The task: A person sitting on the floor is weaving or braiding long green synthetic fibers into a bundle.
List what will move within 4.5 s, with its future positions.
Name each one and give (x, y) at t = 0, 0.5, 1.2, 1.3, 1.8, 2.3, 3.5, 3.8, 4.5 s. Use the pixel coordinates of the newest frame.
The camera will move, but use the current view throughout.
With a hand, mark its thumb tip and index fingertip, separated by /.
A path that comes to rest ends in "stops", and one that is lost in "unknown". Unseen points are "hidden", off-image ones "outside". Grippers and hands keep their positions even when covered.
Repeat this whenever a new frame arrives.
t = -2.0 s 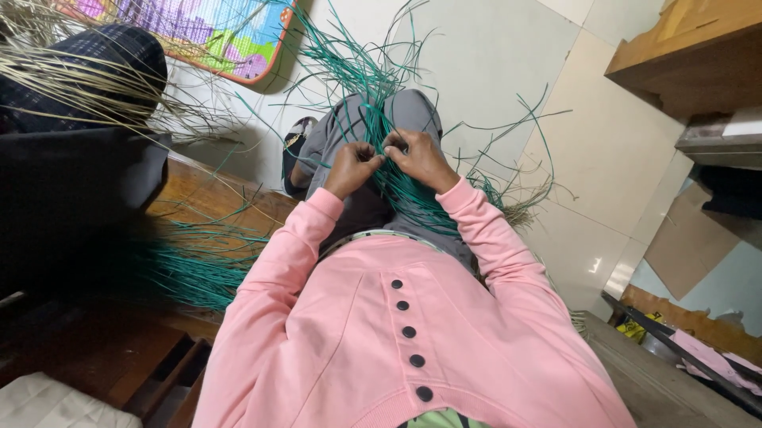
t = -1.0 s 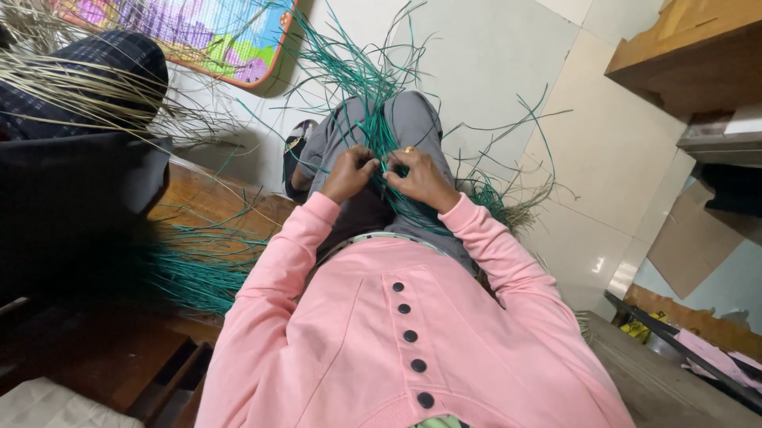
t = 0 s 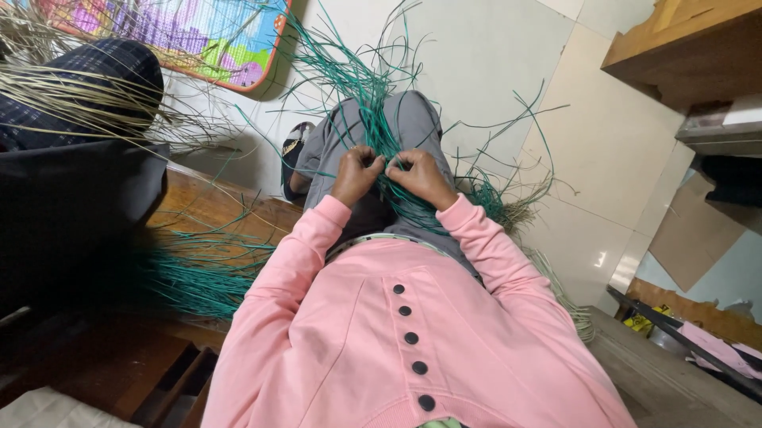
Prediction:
right hand: (389, 168)/(390, 165) (386, 150)/(390, 145) (374, 125)/(384, 135) (373, 143)/(386, 141) (385, 167)/(395, 165) (389, 158)/(406, 174) (381, 146)/(392, 149) (380, 151)/(392, 148) (381, 156)/(397, 167)

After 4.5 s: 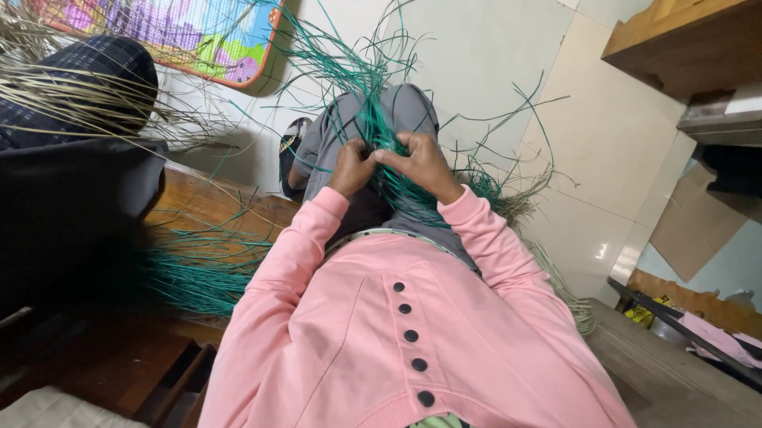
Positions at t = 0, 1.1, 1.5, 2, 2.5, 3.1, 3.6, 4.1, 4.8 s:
right hand: (378, 154)/(395, 165) (377, 142)/(385, 136) (385, 140)/(397, 146) (372, 142)/(386, 144) (383, 167)/(388, 164) (387, 162)/(403, 171) (381, 137)/(382, 133) (390, 142)/(405, 140) (388, 141)/(402, 140)

